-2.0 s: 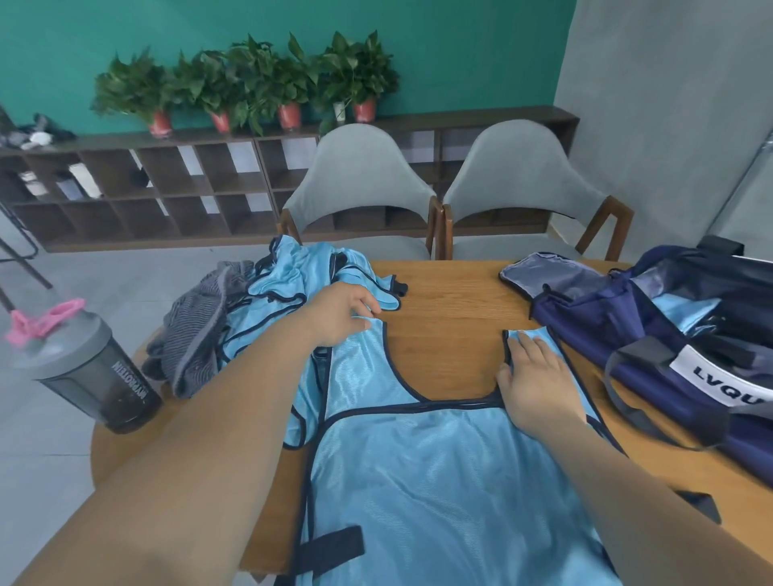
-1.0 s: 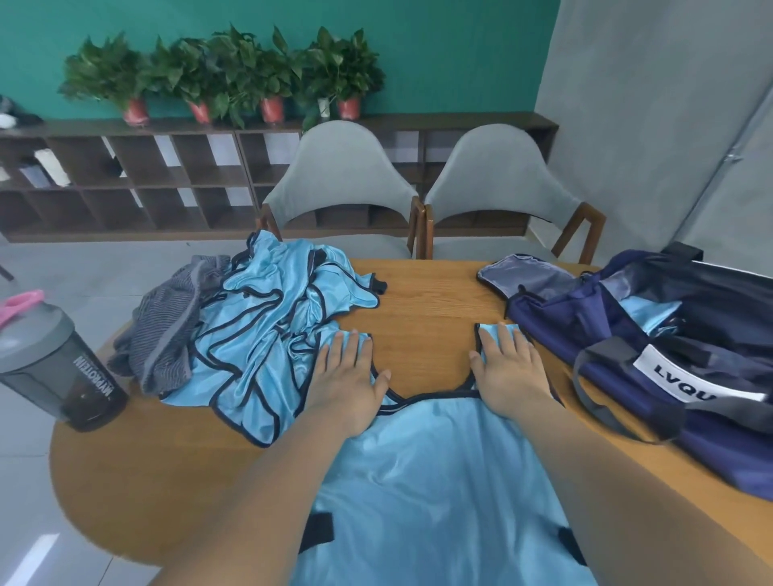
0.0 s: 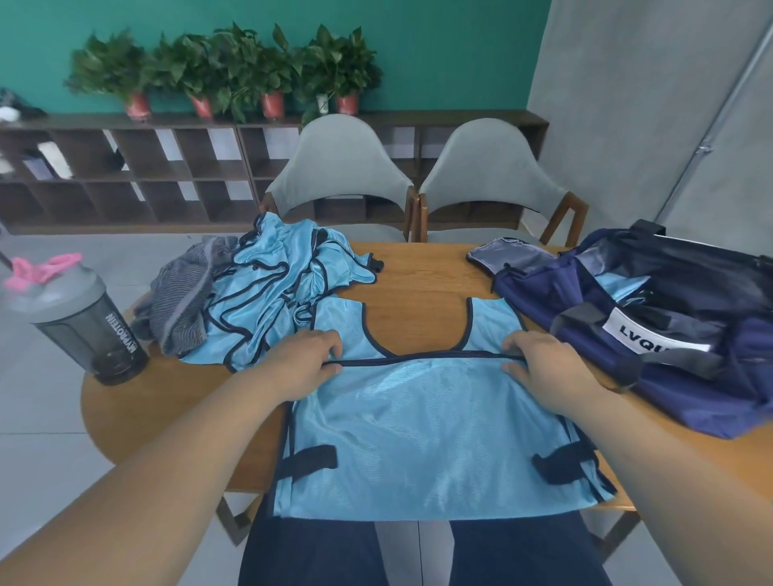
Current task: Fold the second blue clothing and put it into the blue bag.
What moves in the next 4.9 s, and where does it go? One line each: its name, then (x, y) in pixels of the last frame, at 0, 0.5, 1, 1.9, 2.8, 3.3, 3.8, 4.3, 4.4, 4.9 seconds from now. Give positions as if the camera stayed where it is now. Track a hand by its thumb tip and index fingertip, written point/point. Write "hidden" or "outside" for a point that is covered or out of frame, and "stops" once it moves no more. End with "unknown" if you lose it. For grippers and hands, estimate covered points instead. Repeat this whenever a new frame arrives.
light blue sports vest with dark trim: (432, 417) (430, 417) (429, 413) (420, 389) (425, 378) (421, 381) (419, 384) (450, 378) stops
left hand: (339, 365)/(337, 356) (336, 353)/(332, 343) (300, 351)/(322, 359) (318, 332)/(323, 310) (385, 338)/(358, 310) (404, 371)/(383, 337) (378, 375)/(378, 353) (354, 454)/(348, 416) (340, 440)/(344, 418) (247, 419)/(292, 384)
right hand: (502, 364)/(506, 351) (509, 358)/(522, 345) (526, 347)/(527, 336) (518, 338)/(507, 319) (467, 328)/(479, 308) (433, 363)/(444, 337) (447, 378)/(451, 351) (385, 410)/(382, 377) (373, 420)/(369, 382) (374, 419)/(370, 379)

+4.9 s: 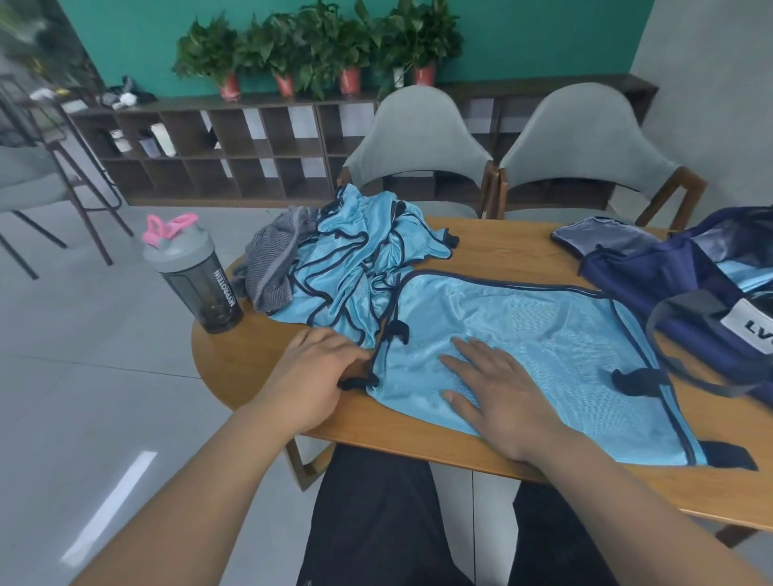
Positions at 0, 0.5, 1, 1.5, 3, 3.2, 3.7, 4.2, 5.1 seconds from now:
light blue sports vest with dark trim: (525, 360) (522, 355) (504, 363) (502, 376) (498, 370) (504, 371) (480, 369) (466, 377) (520, 367)
left hand: (329, 374)/(370, 347) (451, 344)/(437, 320) (451, 355)/(439, 319) (497, 345)/(480, 310) (665, 504)/(640, 483) (695, 479)/(679, 463) (592, 354)/(575, 356) (398, 385)/(395, 388) (435, 320)/(438, 311)
right hand: (448, 390)/(445, 351) (466, 378)/(459, 347) (571, 370)/(593, 344) (552, 331)/(562, 307) (631, 314)/(632, 294) (641, 308)/(644, 294) (608, 251)/(607, 261) (447, 274)/(448, 272) (540, 317)/(547, 313)

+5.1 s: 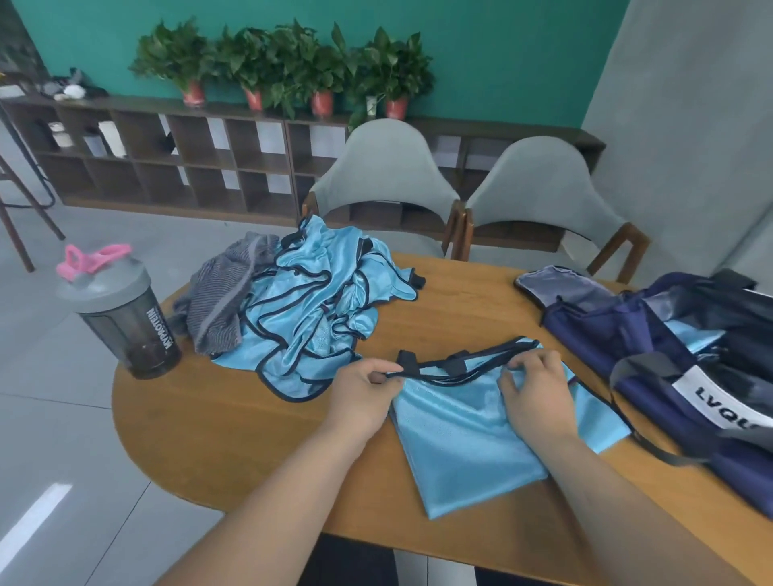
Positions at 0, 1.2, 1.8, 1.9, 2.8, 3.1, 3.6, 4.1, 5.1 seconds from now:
light blue sports vest with dark trim: (486, 429) (495, 425) (499, 427) (497, 426) (497, 427) (484, 418) (484, 413) stops
left hand: (400, 376)/(403, 365) (453, 416)/(451, 380) (454, 419)/(457, 375) (456, 419)/(457, 374) (463, 431)/(446, 375) (445, 396)/(431, 361) (475, 413)/(450, 359) (414, 376)/(407, 347) (462, 398)/(437, 352)
right hand: (505, 373)/(512, 368) (499, 379)/(515, 370) (455, 338)/(462, 332) (454, 332)/(462, 327) (485, 400)/(470, 371) (488, 399)/(464, 371) (508, 381)/(502, 347) (450, 389)/(440, 368) (505, 382)/(488, 362)

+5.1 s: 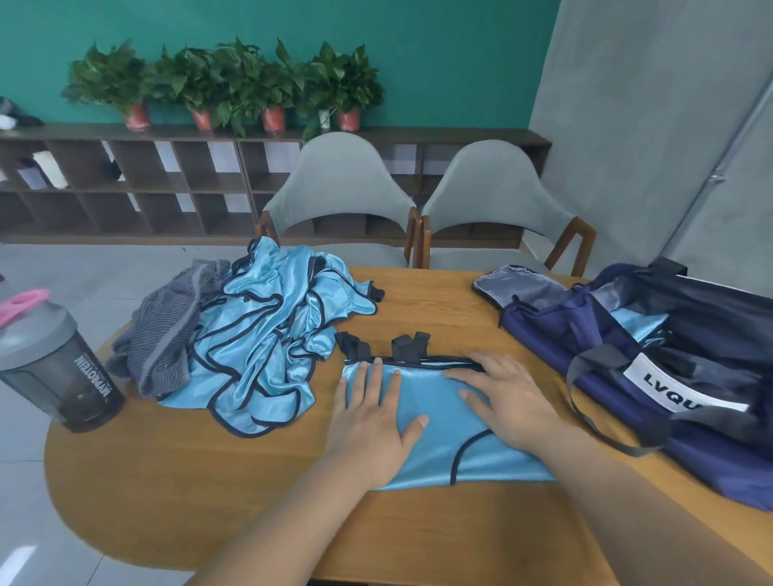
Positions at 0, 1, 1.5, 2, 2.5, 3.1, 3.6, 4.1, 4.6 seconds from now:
light blue sports vest with dark trim: (444, 423) (429, 411) (441, 383) (444, 383) (440, 384) (443, 381) (441, 376) (440, 374) (437, 395)
left hand: (424, 412)/(397, 367) (427, 422)/(422, 365) (458, 470)/(459, 413) (428, 457)/(446, 413) (415, 458)/(416, 437) (419, 466)/(416, 422) (386, 423)/(396, 401) (405, 442)/(412, 408) (390, 429)/(419, 423)
right hand: (466, 390)/(448, 371) (453, 403)/(439, 377) (462, 392)/(460, 368) (487, 446)/(472, 424) (482, 453)/(477, 434) (491, 434)/(490, 430) (481, 446)/(478, 422) (488, 428)/(488, 412) (491, 422)/(483, 416)

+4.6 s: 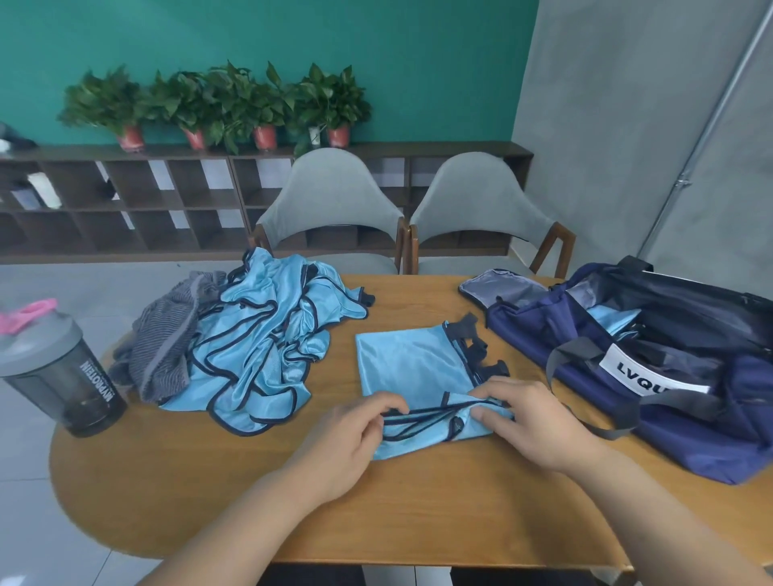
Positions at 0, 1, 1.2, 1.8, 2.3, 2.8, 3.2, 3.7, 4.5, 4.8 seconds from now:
light blue sports vest with dark trim: (423, 387) (406, 392) (403, 390) (408, 372) (436, 399) (423, 395) (424, 390) stops
left hand: (380, 419)/(407, 412) (341, 358)/(345, 349) (354, 362)/(346, 347) (413, 397)/(401, 365) (402, 401)/(403, 366) (407, 386)/(407, 353) (401, 384)/(402, 351) (400, 430)/(395, 423) (397, 441)/(397, 421) (390, 432)/(396, 414)
right hand: (474, 409)/(466, 405) (415, 347)/(413, 347) (415, 351)/(413, 346) (422, 390)/(421, 366) (414, 396)/(408, 365) (437, 403)/(421, 371) (445, 416)/(437, 384) (460, 437)/(444, 410) (463, 439)/(459, 431) (465, 429)/(462, 421)

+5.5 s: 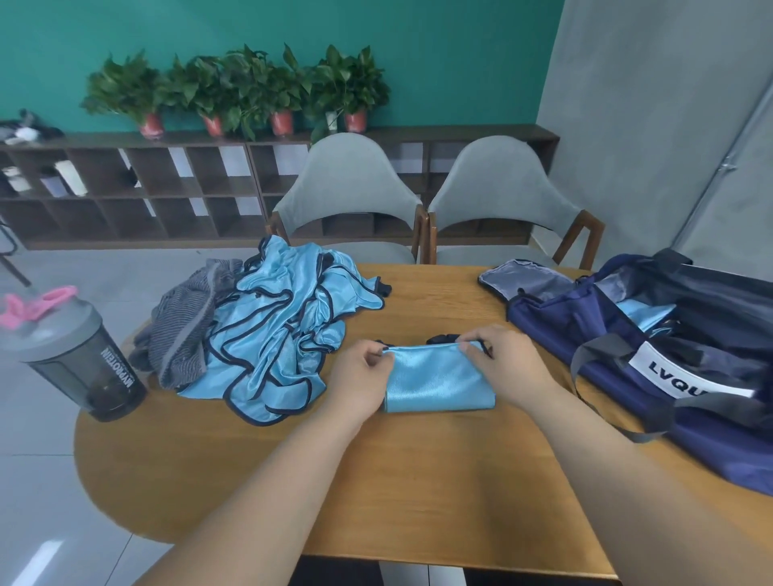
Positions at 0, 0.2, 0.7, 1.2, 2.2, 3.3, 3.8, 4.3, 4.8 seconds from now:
light blue sports vest with dark trim: (435, 377) (431, 383) (435, 390) (440, 391) (426, 392) (464, 398) (533, 368) (654, 348) (678, 389)
left hand: (391, 349)/(389, 348) (396, 357)/(394, 345) (405, 355)/(407, 350) (437, 392)/(424, 350) (400, 369)/(388, 335) (462, 382)/(454, 387) (527, 340)/(520, 329) (628, 319)/(618, 290) (594, 327)/(606, 320)
right hand: (462, 344)/(456, 343) (458, 357)/(449, 358) (462, 359)/(459, 369) (457, 372)/(454, 342) (427, 367)/(425, 356) (494, 384)/(500, 393) (568, 352)/(596, 327) (699, 332)/(712, 296) (711, 371)/(687, 338)

